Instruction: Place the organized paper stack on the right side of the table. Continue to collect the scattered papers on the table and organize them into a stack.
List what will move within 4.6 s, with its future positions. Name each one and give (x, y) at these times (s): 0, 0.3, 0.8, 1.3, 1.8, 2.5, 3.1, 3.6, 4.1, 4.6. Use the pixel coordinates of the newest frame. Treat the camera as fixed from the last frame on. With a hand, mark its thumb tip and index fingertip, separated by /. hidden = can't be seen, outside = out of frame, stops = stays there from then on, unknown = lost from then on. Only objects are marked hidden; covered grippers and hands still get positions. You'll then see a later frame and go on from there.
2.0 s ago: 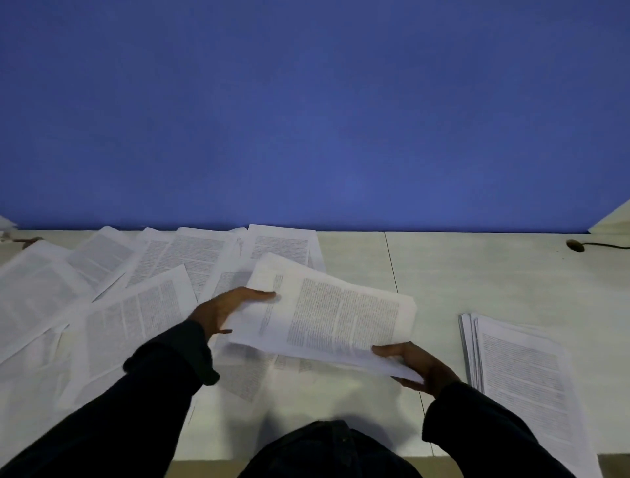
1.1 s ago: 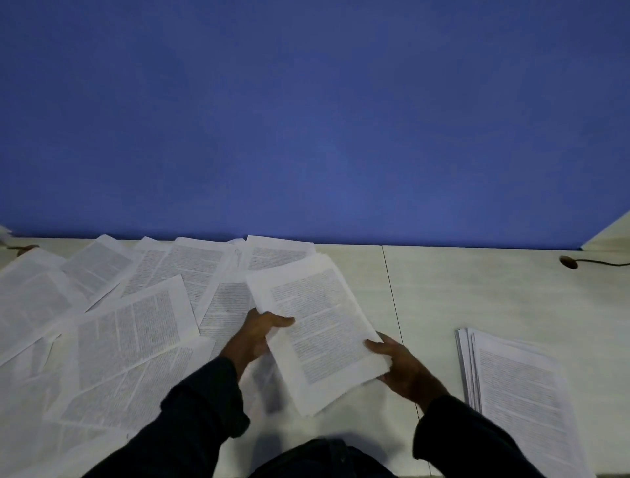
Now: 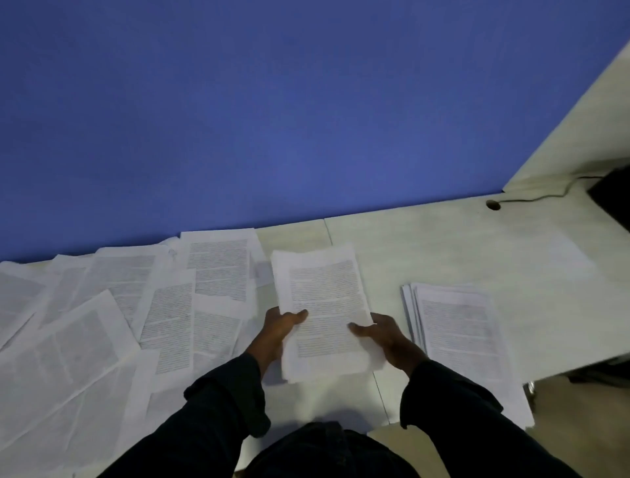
stack of printed papers: (323, 311) (419, 330) (464, 349) (459, 334) stops
stack of printed papers: (202, 320) (202, 320) (202, 320) (202, 320) (202, 320) (193, 315) (223, 300) (258, 329) (261, 333) (269, 297)
left hand: (310, 312)/(307, 305) (400, 336)/(398, 323) (441, 348)/(416, 347) (251, 345)/(247, 355) (157, 385)/(120, 400) (180, 353)/(145, 342) (183, 323)/(158, 314) (224, 341)/(195, 320) (252, 336)/(219, 329) (212, 318)/(178, 329)
right hand: (346, 329)/(349, 323) (459, 346)/(462, 354) (505, 358)/(518, 354) (319, 323)/(316, 315) (185, 351)/(243, 337) (189, 329)/(214, 323) (247, 308)/(250, 310) (300, 319)/(308, 314) (282, 351)/(289, 339) (313, 317)/(321, 324)

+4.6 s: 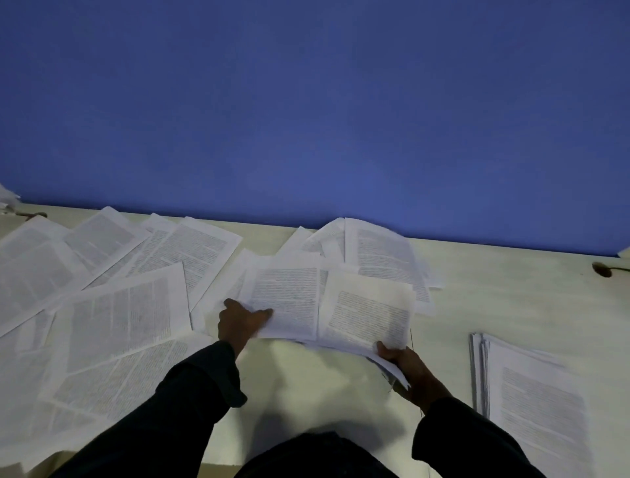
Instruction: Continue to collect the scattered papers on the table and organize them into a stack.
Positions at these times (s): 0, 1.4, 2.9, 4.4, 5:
stack of printed papers: (330, 306) (330, 345) (341, 338) (329, 351) (334, 351)
left hand: (273, 311)/(239, 312) (283, 352)/(280, 355) (271, 342)/(273, 332) (264, 321)/(264, 318) (261, 324)/(261, 321)
right hand: (372, 340)/(376, 348) (388, 358)/(393, 360) (357, 361)/(358, 353) (363, 288)/(367, 295) (347, 258)/(360, 251)

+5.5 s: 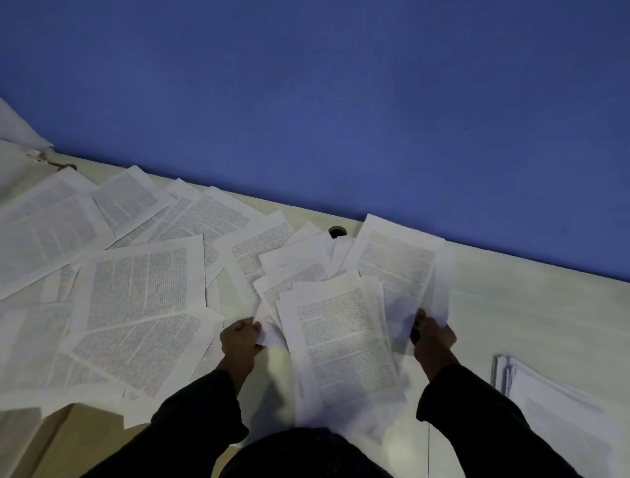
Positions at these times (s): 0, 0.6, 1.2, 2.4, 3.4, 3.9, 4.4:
stack of printed papers: (343, 345) (334, 360) (331, 358) (335, 342) (331, 344) (348, 353) (326, 370)
left hand: (260, 325)/(259, 324) (302, 353)/(301, 336) (303, 349)/(301, 331) (309, 313)/(307, 317) (297, 309)/(283, 310) (288, 310)/(281, 318) (294, 327)/(294, 334)
right hand: (415, 314)/(422, 318) (385, 384)/(385, 367) (388, 319)/(390, 316) (364, 346)/(369, 344) (358, 352)/(374, 342) (390, 337)/(394, 326) (340, 346)/(337, 318)

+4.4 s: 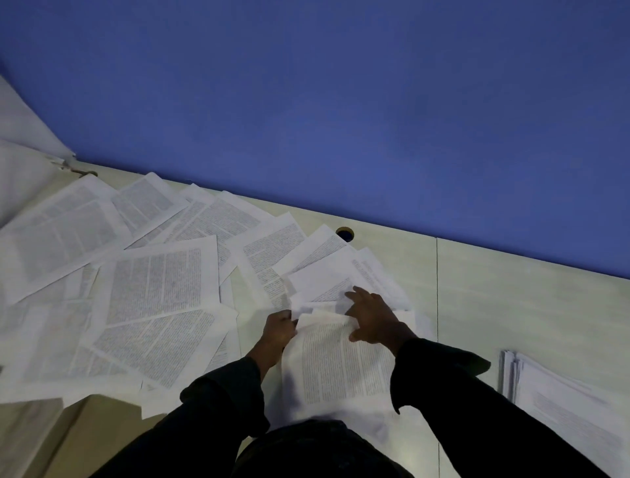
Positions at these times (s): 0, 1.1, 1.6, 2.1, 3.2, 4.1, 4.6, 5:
stack of printed papers: (337, 363) (359, 331) (364, 325) (385, 344) (382, 322) (361, 311) (357, 343) (347, 343)
left hand: (304, 320)/(305, 327) (338, 319)/(324, 305) (339, 313)/(330, 312) (319, 327)/(324, 322) (288, 258)/(286, 260) (324, 319)/(311, 335) (348, 332)/(350, 315) (330, 339)/(328, 326)
right hand: (350, 339)/(346, 313) (374, 328)/(395, 300) (386, 324)/(392, 324) (419, 331)/(418, 333) (413, 316)/(414, 311) (376, 322)/(380, 313) (366, 346)/(360, 330) (361, 372)/(356, 346)

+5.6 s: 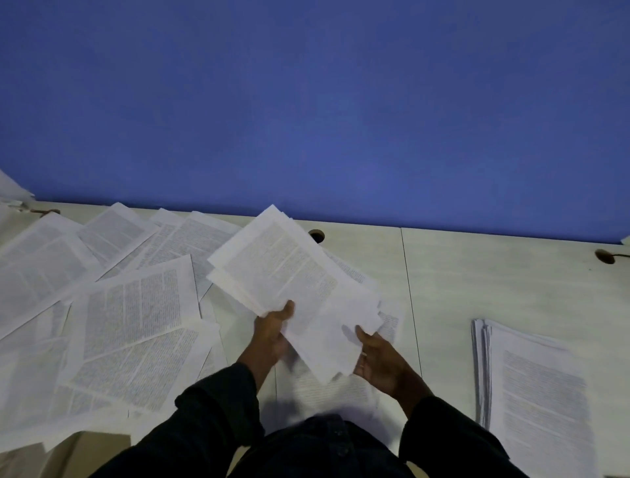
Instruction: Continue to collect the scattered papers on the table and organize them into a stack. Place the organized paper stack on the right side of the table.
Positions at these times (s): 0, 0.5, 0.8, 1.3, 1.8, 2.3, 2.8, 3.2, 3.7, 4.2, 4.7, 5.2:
stack of printed papers: (297, 291) (322, 314) (316, 322) (310, 294) (326, 328) (493, 391) (542, 400) stops
bunch of printed papers: (330, 389) (330, 389) (330, 389) (330, 389) (330, 389) (330, 389) (330, 389) (330, 389) (325, 341) (289, 334) (283, 318) (275, 300)
left hand: (298, 305)/(293, 297) (235, 278)/(250, 288) (278, 309)/(287, 298) (299, 308)/(295, 283) (307, 311)/(309, 304) (460, 378)/(461, 367) (482, 373)/(462, 371) (313, 371)/(291, 372) (295, 356)/(271, 361) (296, 323)/(278, 324) (278, 311)/(278, 306) (281, 307)/(300, 322)
right hand: (351, 331)/(346, 326) (373, 348)/(369, 339) (353, 336)/(352, 321) (357, 320)/(352, 308) (349, 359)/(345, 338) (528, 419)/(538, 430) (568, 416)/(576, 403) (388, 340)/(393, 319) (328, 362)/(371, 333) (315, 337)/(339, 336) (347, 333)/(354, 343) (338, 341)/(342, 339)

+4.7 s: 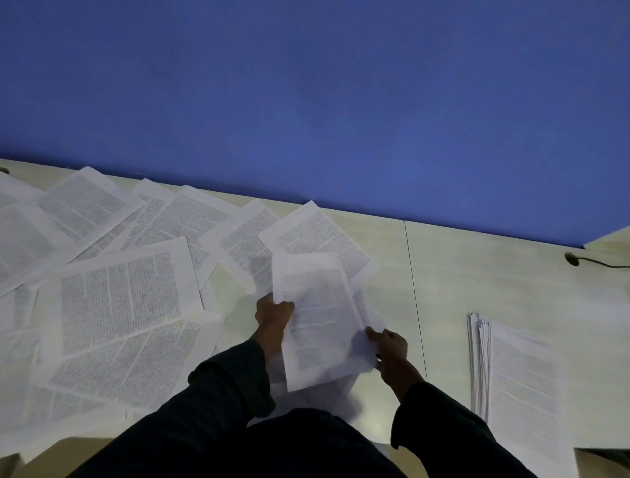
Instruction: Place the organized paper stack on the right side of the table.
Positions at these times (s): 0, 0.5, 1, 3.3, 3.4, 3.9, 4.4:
bunch of printed papers: (320, 320) (308, 300) (313, 296) (311, 266) (311, 272) (297, 282) (304, 309)
left hand: (292, 304)/(291, 299) (297, 301)/(315, 316) (291, 261)/(268, 233) (249, 246)/(233, 263) (256, 239)/(221, 262) (248, 243)/(235, 240) (245, 279)/(230, 270)
right hand: (361, 328)/(368, 337) (352, 335)/(355, 333) (363, 321)/(364, 317) (309, 281)/(332, 242) (308, 288)/(333, 250) (315, 286)/(328, 252) (332, 315)/(347, 318)

